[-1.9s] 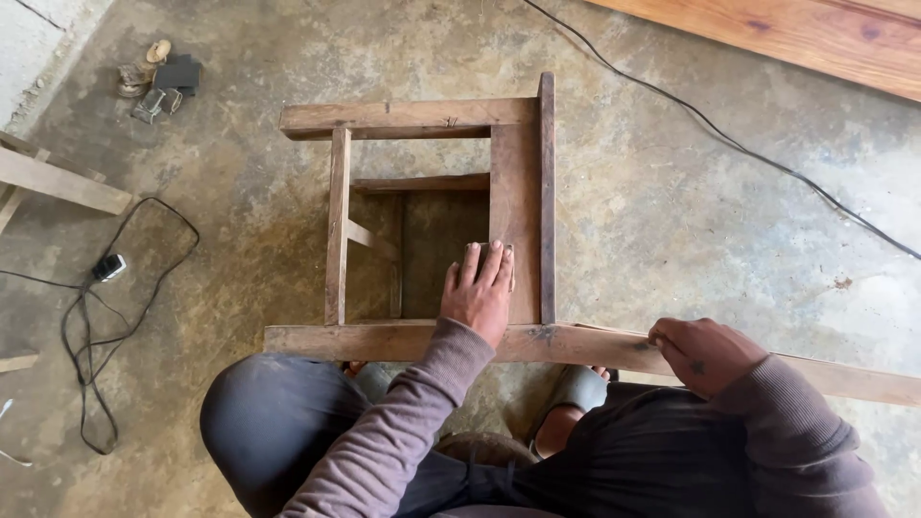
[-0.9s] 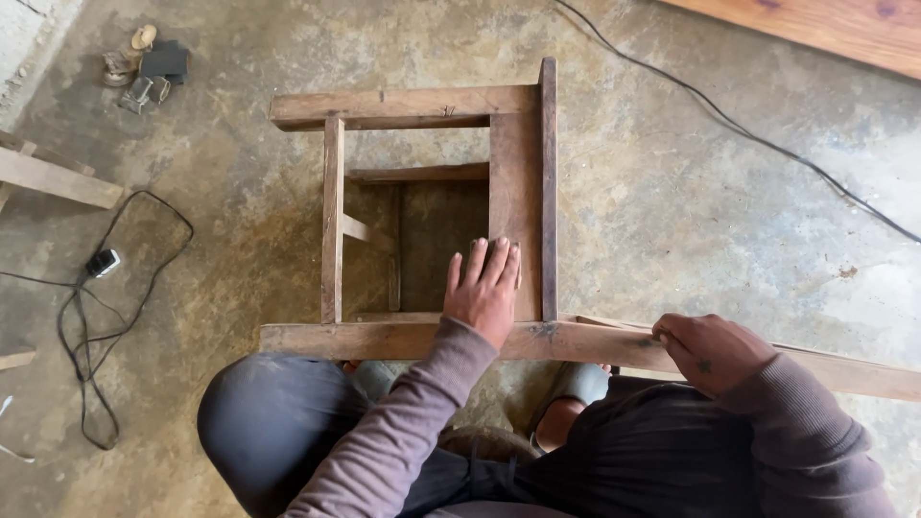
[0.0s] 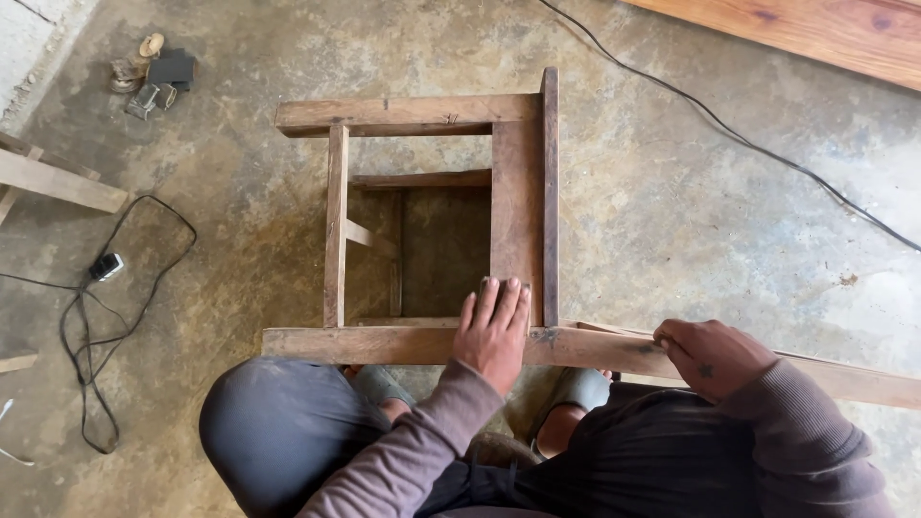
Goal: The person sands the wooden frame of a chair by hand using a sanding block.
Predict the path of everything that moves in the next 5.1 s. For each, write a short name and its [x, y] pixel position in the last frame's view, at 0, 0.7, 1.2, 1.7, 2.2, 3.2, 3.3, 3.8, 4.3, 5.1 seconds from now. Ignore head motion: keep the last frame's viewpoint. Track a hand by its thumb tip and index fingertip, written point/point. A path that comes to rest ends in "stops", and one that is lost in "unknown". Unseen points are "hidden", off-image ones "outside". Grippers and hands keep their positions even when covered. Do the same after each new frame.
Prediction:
small sanding block: [504, 294] [507, 288] [511, 284] [514, 256] [514, 232] [513, 234] [513, 227] [506, 235] [497, 266] [495, 225]
left hand: [516, 324]/[523, 288] [524, 316]/[527, 284] [526, 311]/[530, 278] [526, 280]/[535, 246] [524, 259]/[533, 220] [530, 258]/[534, 223] [530, 250]/[533, 217] [517, 259]/[525, 223] [509, 291]/[515, 255] [510, 251]/[513, 214]

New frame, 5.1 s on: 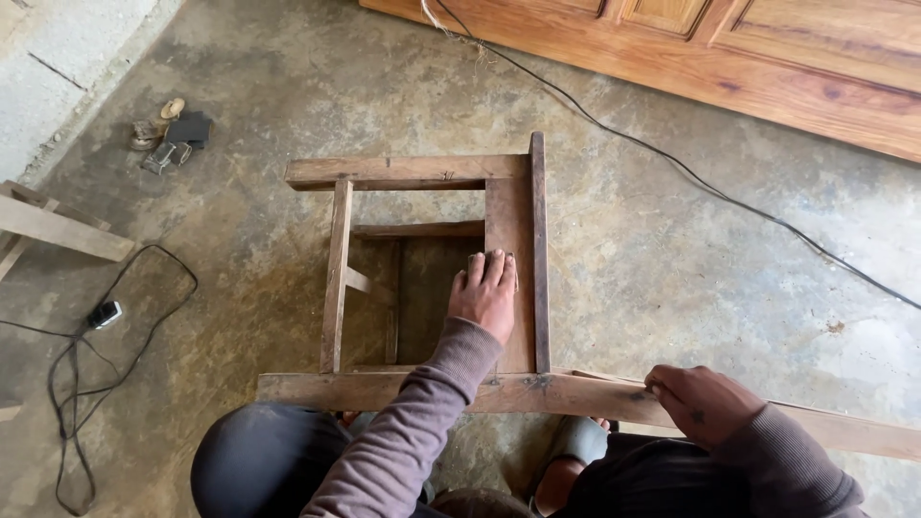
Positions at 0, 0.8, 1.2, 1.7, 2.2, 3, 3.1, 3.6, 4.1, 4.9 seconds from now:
small sanding block: [491, 266] [481, 294] [485, 263] [482, 270] [482, 297] [501, 260] [500, 266] [507, 259] [509, 264] [510, 281]
left hand: [505, 291]/[508, 256] [489, 323]/[495, 284] [495, 290]/[499, 252] [489, 298]/[500, 259] [488, 326]/[499, 290] [511, 288]/[517, 253] [512, 295]/[517, 261] [518, 286]/[526, 253] [519, 290]/[529, 256] [517, 304]/[526, 269]

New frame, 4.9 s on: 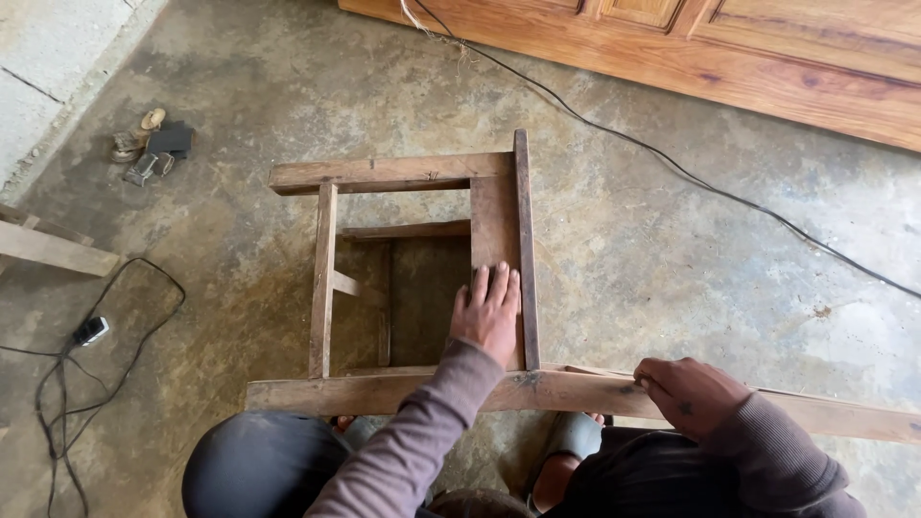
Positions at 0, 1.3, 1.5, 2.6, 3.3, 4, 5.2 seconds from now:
small sanding block: [495, 279] [482, 298] [483, 266] [473, 287] [469, 259] [466, 263] [467, 238]
left hand: [503, 302]/[511, 266] [489, 324]/[498, 290] [493, 290]/[500, 257] [479, 314]/[489, 278] [480, 285]/[484, 250] [476, 288]/[479, 252] [479, 261]/[479, 228]

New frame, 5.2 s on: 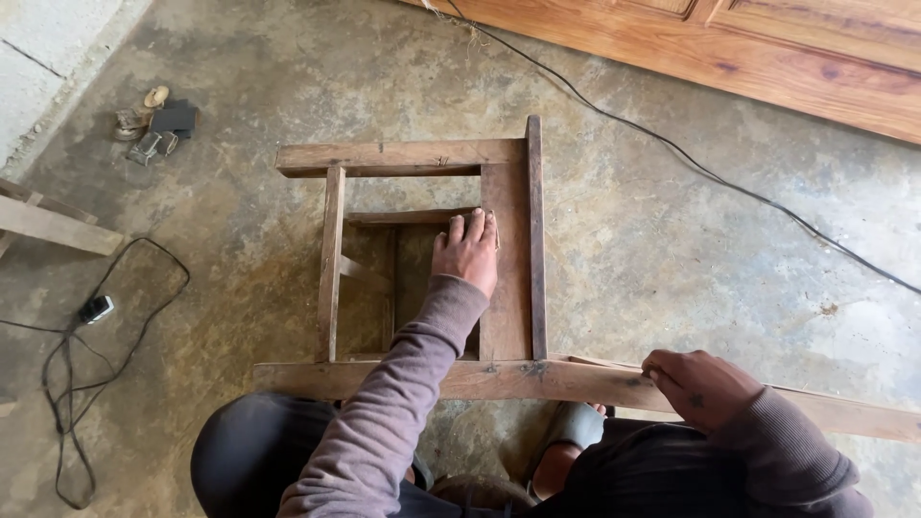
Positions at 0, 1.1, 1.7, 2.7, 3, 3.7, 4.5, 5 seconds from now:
small sanding block: [475, 224] [472, 216] [467, 218] [470, 239] [472, 216] [473, 246] [493, 246] [494, 266]
left hand: [486, 247]/[487, 215] [489, 238]/[488, 202] [483, 238]/[483, 203] [483, 266]/[483, 226] [481, 242]/[480, 202] [483, 277]/[485, 236] [503, 274]/[508, 238] [505, 292]/[511, 257]

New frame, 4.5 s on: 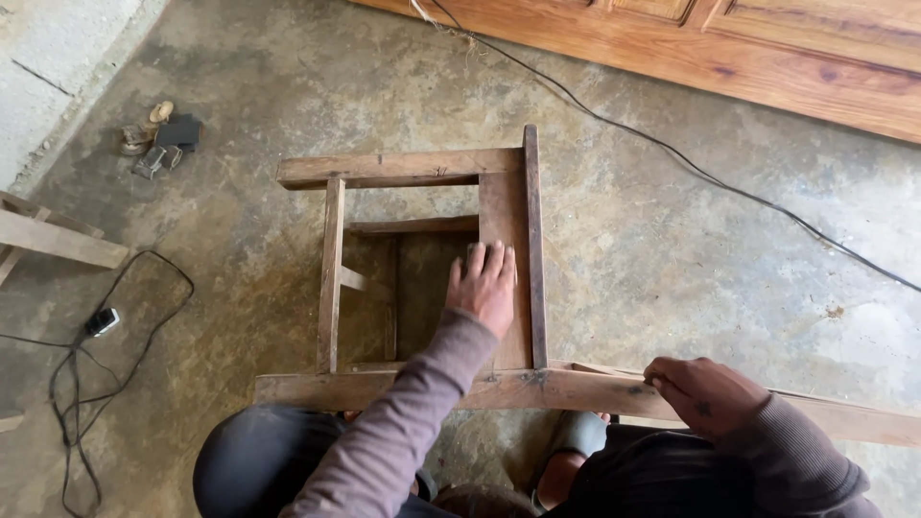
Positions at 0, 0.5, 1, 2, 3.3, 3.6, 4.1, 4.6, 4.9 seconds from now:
small sanding block: [491, 256] [493, 276] [500, 267] [503, 216] [501, 223] [501, 248] [496, 263] [497, 249] [494, 234]
left hand: [502, 283]/[506, 248] [504, 301]/[509, 266] [510, 293]/[515, 257] [518, 239]/[519, 207] [512, 248]/[516, 216] [518, 268]/[518, 237] [512, 289]/[512, 256] [510, 271]/[511, 235] [511, 256]/[509, 222]

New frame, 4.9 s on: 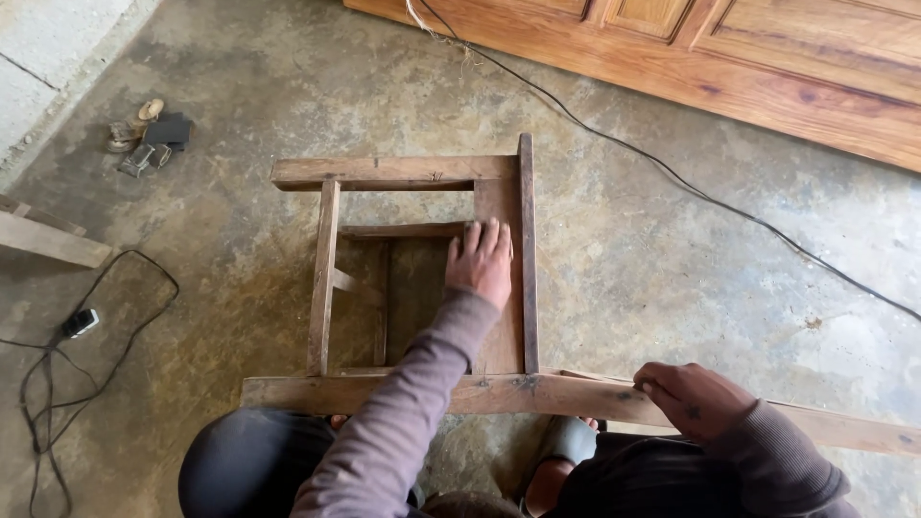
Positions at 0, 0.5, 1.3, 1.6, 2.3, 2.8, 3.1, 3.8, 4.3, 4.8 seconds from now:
small sanding block: [488, 235] [485, 265] [496, 233] [496, 271] [497, 262] [496, 269] [493, 210] [496, 208] [495, 197] [495, 207]
left hand: [505, 256]/[503, 223] [497, 285]/[501, 251] [514, 250]/[512, 222] [511, 294]/[511, 260] [512, 279]/[512, 249] [509, 291]/[510, 258] [510, 226]/[508, 199] [509, 223]/[510, 197] [514, 211]/[509, 186] [507, 229]/[511, 197]

